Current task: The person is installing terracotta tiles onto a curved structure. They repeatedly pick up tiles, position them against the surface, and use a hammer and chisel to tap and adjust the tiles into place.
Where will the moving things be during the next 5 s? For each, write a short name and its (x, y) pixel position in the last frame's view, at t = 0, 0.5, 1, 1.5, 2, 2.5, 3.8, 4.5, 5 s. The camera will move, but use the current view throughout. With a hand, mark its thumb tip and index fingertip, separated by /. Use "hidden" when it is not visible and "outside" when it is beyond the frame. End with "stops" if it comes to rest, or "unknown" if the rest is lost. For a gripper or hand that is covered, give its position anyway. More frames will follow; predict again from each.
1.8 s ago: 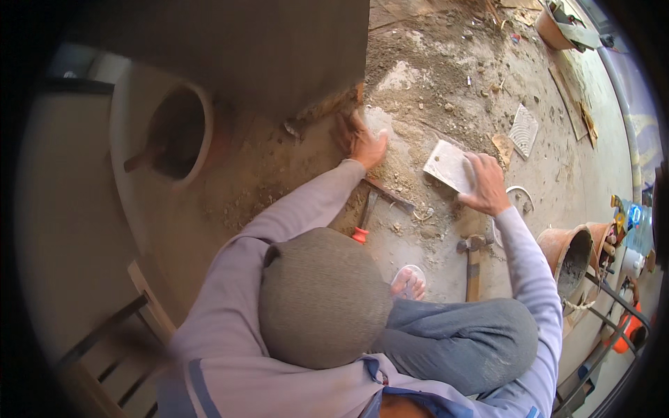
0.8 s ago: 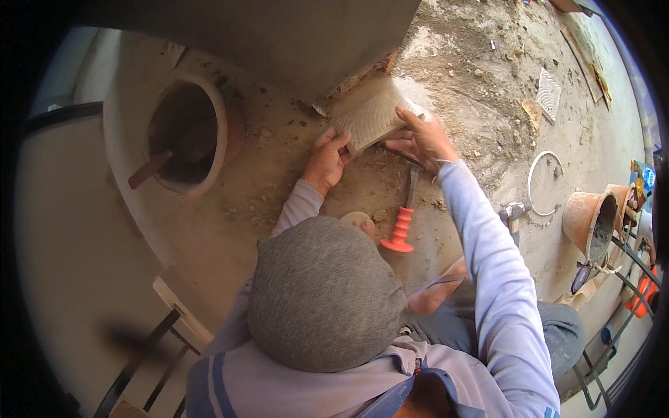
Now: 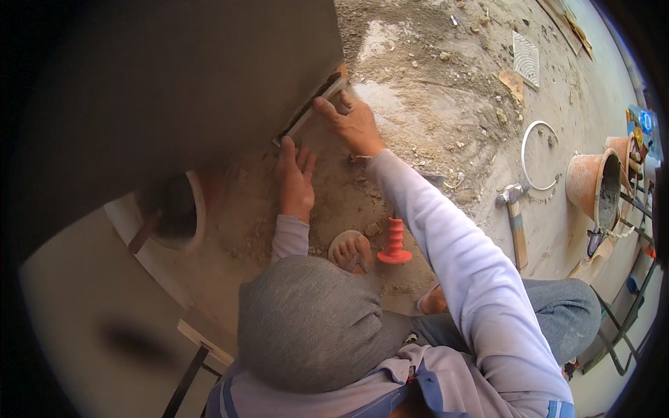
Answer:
grey rectangular tile with ribbed back: (313, 109) (317, 107) (313, 107) (317, 109) (311, 111) (315, 109) (332, 112) (313, 113) (314, 109)
left hand: (286, 141)/(291, 141) (280, 142)/(279, 143) (275, 142)/(278, 142) (283, 134)/(280, 129) (287, 145)/(287, 141) (277, 141)/(281, 140) (288, 152)/(289, 144) (284, 145)/(275, 140) (278, 141)/(283, 136)
right hand: (314, 98)/(331, 92) (308, 109)/(350, 85) (298, 114)/(342, 88) (312, 108)/(346, 86) (310, 97)/(340, 82) (305, 110)/(348, 84) (327, 101)/(333, 96) (315, 95)/(330, 86) (306, 99)/(333, 87)

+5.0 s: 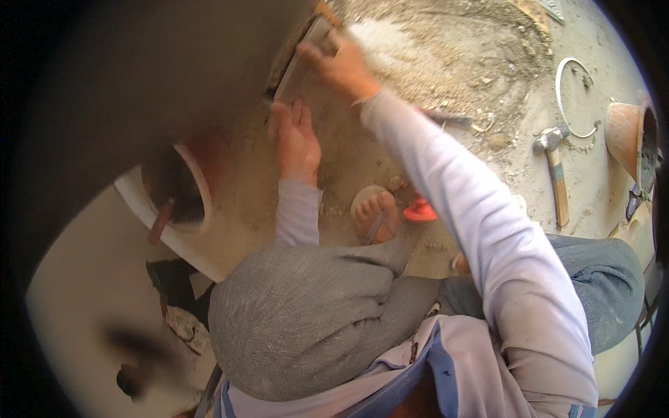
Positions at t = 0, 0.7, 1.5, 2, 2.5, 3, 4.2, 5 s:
grey rectangular tile with ribbed back: (303, 61) (298, 65) (378, 53) (470, 42) stops
long dark red metal chisel: (437, 116) (437, 116) (437, 116) (437, 116) (437, 116) (416, 97) (399, 51) (400, 50)
ball-peen hammer with wooden handle: (557, 175) (557, 175) (557, 175) (554, 162) (555, 164) (557, 171) (460, 157) (448, 153)
left hand: (274, 103)/(283, 97) (267, 104)/(279, 97) (363, 90)/(343, 71) (408, 99)/(398, 85) (435, 156)/(412, 143) (426, 95)/(423, 99) (403, 37)/(400, 43) (397, 36)/(400, 39)
right hand: (295, 52)/(327, 35) (295, 59)/(328, 39) (383, 40)/(400, 10) (548, 123)/(561, 125) (545, 155)/(561, 150) (595, 135)/(570, 124) (462, 123)/(461, 128) (456, 119)/(455, 126)

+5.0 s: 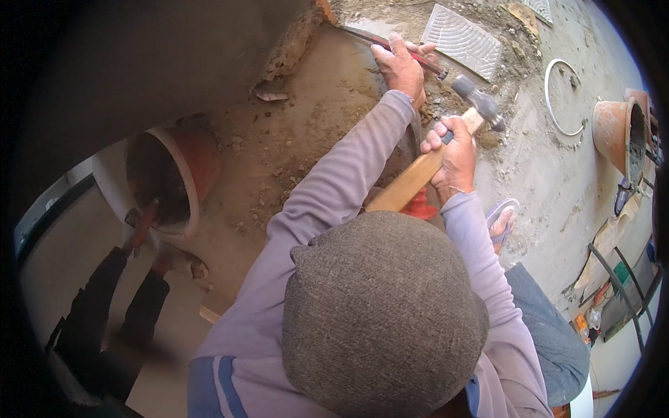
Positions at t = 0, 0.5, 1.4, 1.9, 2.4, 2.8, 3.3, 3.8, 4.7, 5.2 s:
long dark red metal chisel: (394, 48) (393, 49) (387, 106) (402, 121) stops
ball-peen hammer with wooden handle: (441, 149) (439, 147) (538, 94) (533, 111) (542, 78) stops
left hand: (392, 35)/(394, 39) (394, 37)/(391, 41) (387, 122)/(377, 114) (353, 56)/(320, 33) (375, 63)/(334, 44) (365, 52)/(332, 35) (369, 67)/(331, 43) (404, 74)/(387, 51) (388, 59)/(365, 45) (402, 70)/(387, 58)
right hand: (449, 116)/(448, 123) (445, 116)/(444, 122) (524, 86)/(532, 84) (521, 98)/(538, 95) (538, 71)/(549, 66) (529, 59)/(531, 51) (485, 63)/(495, 39) (478, 64)/(494, 35) (474, 74)/(489, 48) (474, 73)/(487, 46)

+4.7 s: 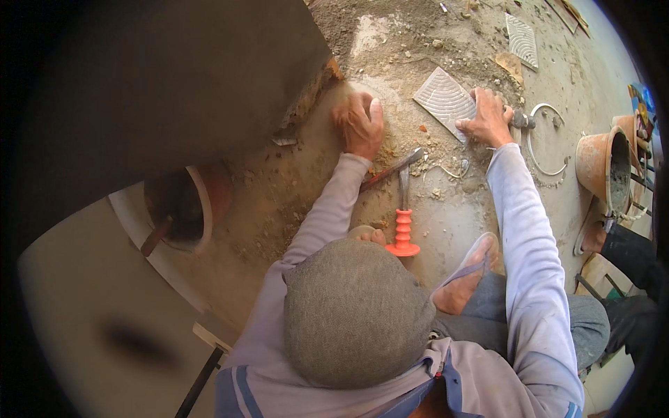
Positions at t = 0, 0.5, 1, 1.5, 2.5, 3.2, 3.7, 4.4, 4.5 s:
grey rectangular tile with ribbed back: (448, 104) (447, 105) (451, 118) (342, 128) (382, 150) (334, 116) (319, 119) (309, 106) (309, 106)
left hand: (384, 113)/(365, 99) (395, 123)/(383, 111) (431, 121)/(421, 102) (325, 151)/(324, 144) (370, 138)/(377, 129) (312, 162)/(283, 153) (317, 149)/(299, 143) (282, 138)/(291, 136) (283, 137)/(292, 135)
right hand: (460, 125)/(474, 99) (460, 124)/(473, 97) (464, 132)/(473, 106) (373, 120)/(370, 101) (405, 143)/(419, 114) (359, 92)/(351, 100) (324, 98)/(331, 97) (304, 98)/(339, 85) (303, 99)/(338, 84)

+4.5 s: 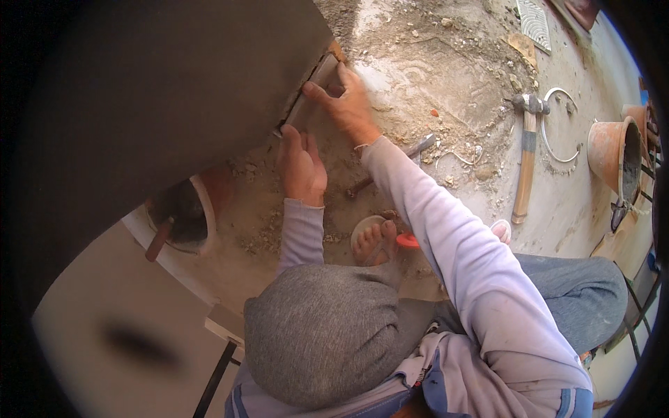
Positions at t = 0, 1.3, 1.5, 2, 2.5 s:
right hand: (304, 86)/(341, 67) (305, 74)/(341, 59) (303, 74)/(339, 58) (313, 79)/(342, 64) (319, 75)/(344, 59)

